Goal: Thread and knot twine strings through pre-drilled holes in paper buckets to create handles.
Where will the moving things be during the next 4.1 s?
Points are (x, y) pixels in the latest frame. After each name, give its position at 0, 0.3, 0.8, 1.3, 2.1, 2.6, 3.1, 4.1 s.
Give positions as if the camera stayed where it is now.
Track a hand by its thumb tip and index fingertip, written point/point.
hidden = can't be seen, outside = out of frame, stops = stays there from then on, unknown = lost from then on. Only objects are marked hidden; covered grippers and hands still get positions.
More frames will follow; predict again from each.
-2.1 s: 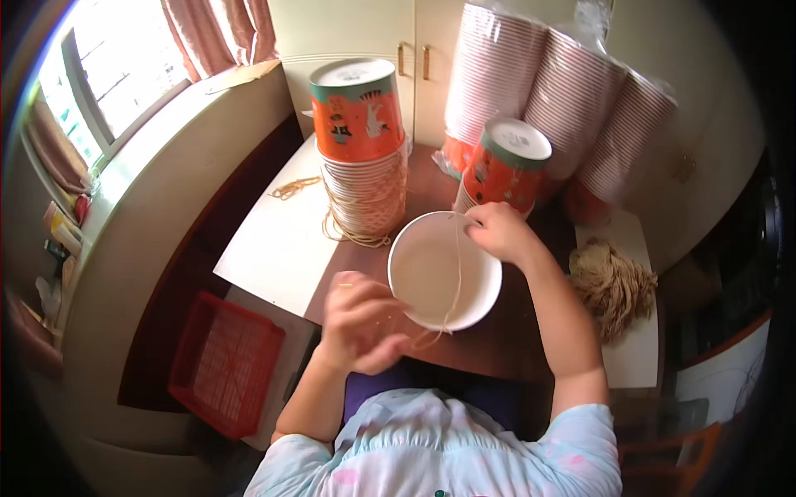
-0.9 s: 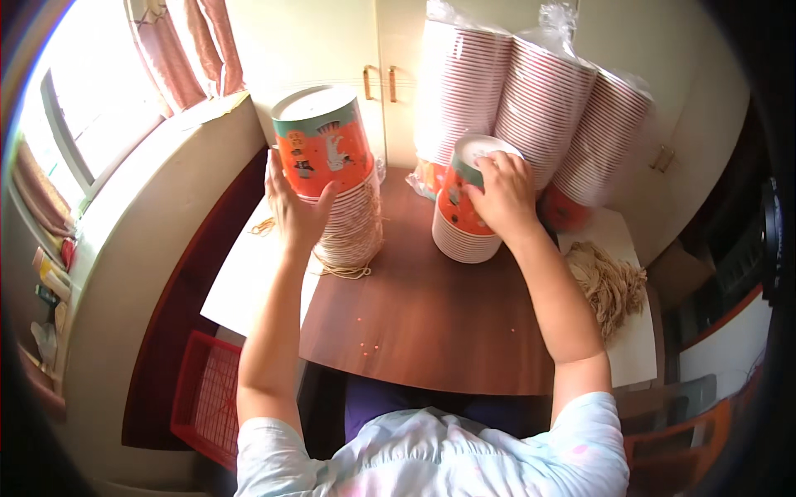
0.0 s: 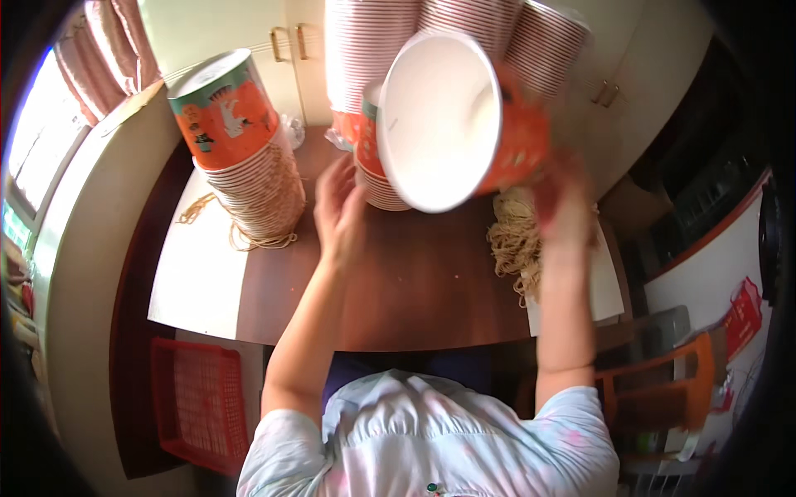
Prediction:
orange and green paper bucket: (460, 122) (387, 242) (371, 257) stops
piece of tan twine: hidden hidden hidden hidden (556, 122) (465, 132) (443, 234) (431, 283)
left hand: (365, 186)/(347, 157) (367, 302)/(374, 288) (363, 318)/(373, 304) (368, 310)/(376, 286) (352, 300)/(360, 278) (355, 180)/(386, 162) (406, 265)/(423, 286) (397, 263)/(402, 275)
right hand: (554, 149)/(543, 143) (459, 259)/(442, 255) (524, 224)/(525, 220) (509, 197)/(510, 190) (556, 90)/(545, 95) (483, 113)/(471, 136) (456, 234)/(450, 226) (423, 260)/(419, 253)

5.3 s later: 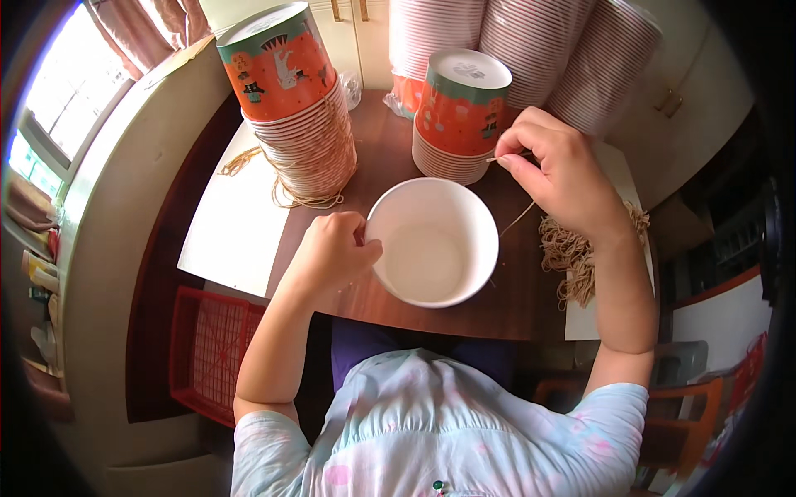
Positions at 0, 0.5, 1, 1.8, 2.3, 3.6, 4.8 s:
orange and green paper bucket: (432, 242) (446, 278) (453, 282) (467, 265) (465, 247) (449, 221) (394, 208)
piece of tan twine: (522, 214) (479, 236) (495, 243) (490, 228) (453, 255) (417, 290) (401, 283)
left hand: (377, 244)/(359, 243) (392, 257)/(390, 246) (403, 262)/(398, 244) (400, 257)/(409, 251) (379, 264)/(385, 268) (404, 299)/(415, 286) (388, 282)/(384, 276)
right hand: (509, 155)/(510, 152) (430, 245)/(433, 249) (422, 250)/(425, 254) (415, 253)/(419, 258) (494, 268)/(499, 239) (442, 289)/(437, 271) (405, 277)/(397, 270)

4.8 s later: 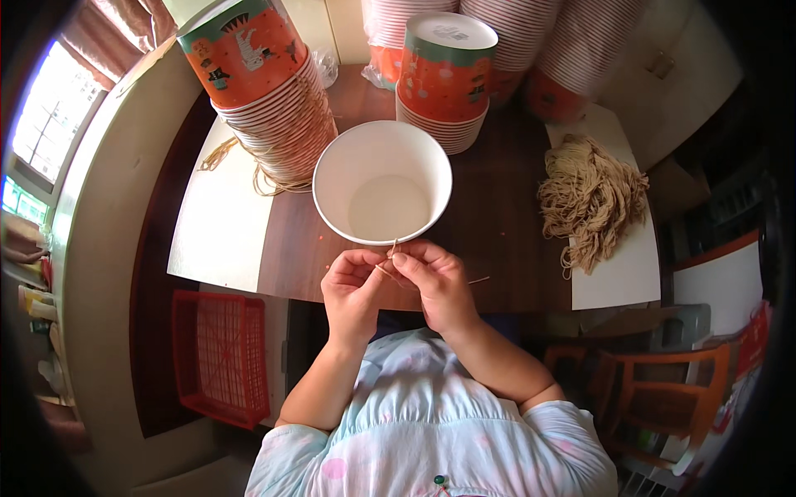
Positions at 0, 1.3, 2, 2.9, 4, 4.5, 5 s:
orange and green paper bucket: (382, 184) (374, 190) (370, 191) (366, 187) (418, 209) (460, 215) (460, 215)
piece of tan twine: (397, 263) (397, 260) (394, 271) (392, 267) (315, 213) (472, 199) (455, 215)
left hand: (382, 263)/(378, 258) (389, 276)/(389, 263) (381, 272)/(381, 262) (389, 274)/(390, 265) (205, 196)/(217, 185) (452, 177)/(452, 169) (438, 213)/(432, 195)
right hand: (400, 256)/(391, 250) (408, 252)/(391, 252) (416, 243)/(412, 239) (415, 261)/(422, 233) (474, 250)/(472, 244) (482, 151)/(457, 167) (455, 156)/(446, 165)

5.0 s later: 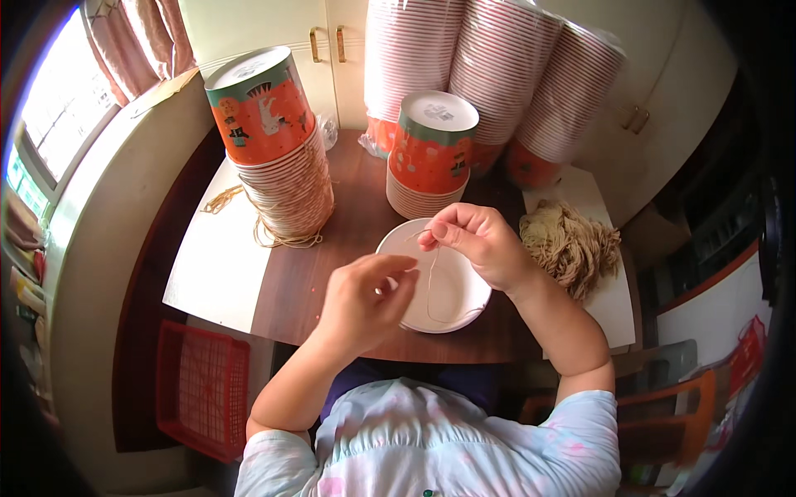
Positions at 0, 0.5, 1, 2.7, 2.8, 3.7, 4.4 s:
orange and green paper bucket: (434, 276) (434, 276) (434, 276) (453, 289) (453, 289) (453, 290) (450, 302)
piece of tan twine: (432, 276) (430, 285) (417, 252) (410, 281) (409, 281) (403, 280) (416, 317)
left hand: (418, 274)/(414, 259) (407, 262)/(405, 259) (401, 255)/(399, 253) (385, 282)/(394, 276) (384, 283)/(393, 276) (385, 289)/(390, 278) (375, 322)/(373, 323)
right hand: (434, 227)/(426, 234) (435, 249)/(421, 234) (419, 247)/(417, 241) (419, 281)/(421, 281) (417, 281)/(419, 281) (409, 282)/(409, 281) (417, 356)/(427, 313)

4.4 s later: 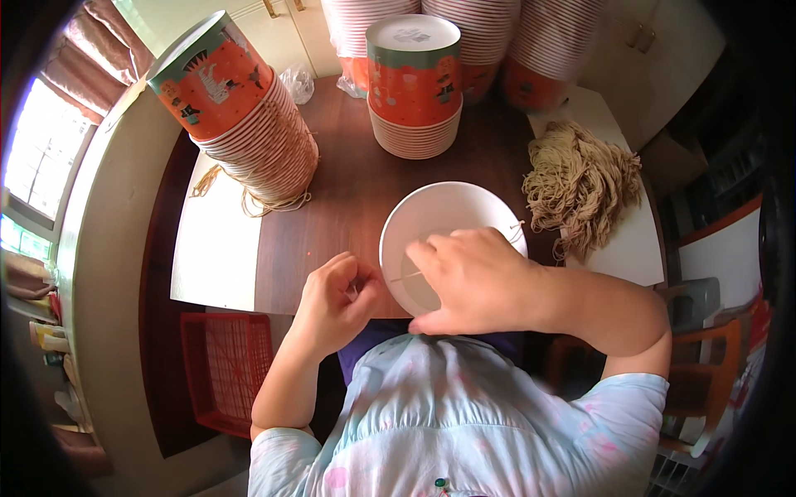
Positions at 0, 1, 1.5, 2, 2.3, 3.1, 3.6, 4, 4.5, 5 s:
orange and green paper bucket: (453, 251) (453, 226) (448, 221) (445, 226) (443, 228) (367, 207) (355, 207) (356, 209) (350, 210) (345, 211)
piece of tan twine: (417, 272) (463, 198) (451, 217) (453, 219) (441, 236) (379, 233) (358, 219) (359, 218) (353, 219) (349, 217)
left hand: (371, 284)/(370, 284) (411, 260)/(418, 259) (410, 273)/(418, 270) (406, 282)/(412, 276) (398, 295)/(398, 288) (382, 279)/(377, 274) (373, 280)/(368, 275) (370, 283)/(366, 278) (367, 284)/(364, 279) (368, 289)/(365, 276)
right hand: (423, 317)/(429, 266) (409, 274)/(420, 258) (439, 285)/(438, 273) (436, 289)/(444, 286) (433, 322)/(435, 320) (399, 278)/(389, 269) (410, 279)/(411, 265) (388, 279)/(388, 273) (379, 277)/(372, 277) (384, 271)/(372, 275)

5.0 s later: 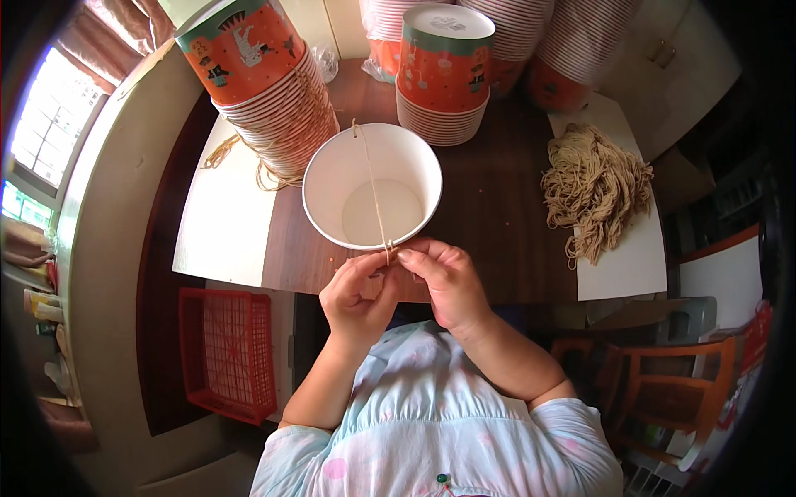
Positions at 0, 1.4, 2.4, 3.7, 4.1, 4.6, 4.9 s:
orange and green paper bucket: (372, 186) (365, 184) (371, 178) (375, 185) (375, 194) (386, 200) (180, 98)
piece of tan twine: (374, 194) (368, 192) (371, 185) (380, 186) (362, 196) (422, 151) hidden
left hand: (387, 268)/(385, 254) (378, 265)/(375, 257) (370, 255)/(370, 248) (381, 252)/(379, 248) (330, 251)/(338, 252) (256, 254)/(290, 223) (132, 241)/(126, 115)
right hand: (406, 251)/(393, 254) (399, 245)/(387, 247) (400, 254)/(401, 245) (383, 257)/(390, 241) (389, 264)/(390, 257) (421, 146)/(424, 140) (366, 152)/(259, 46)

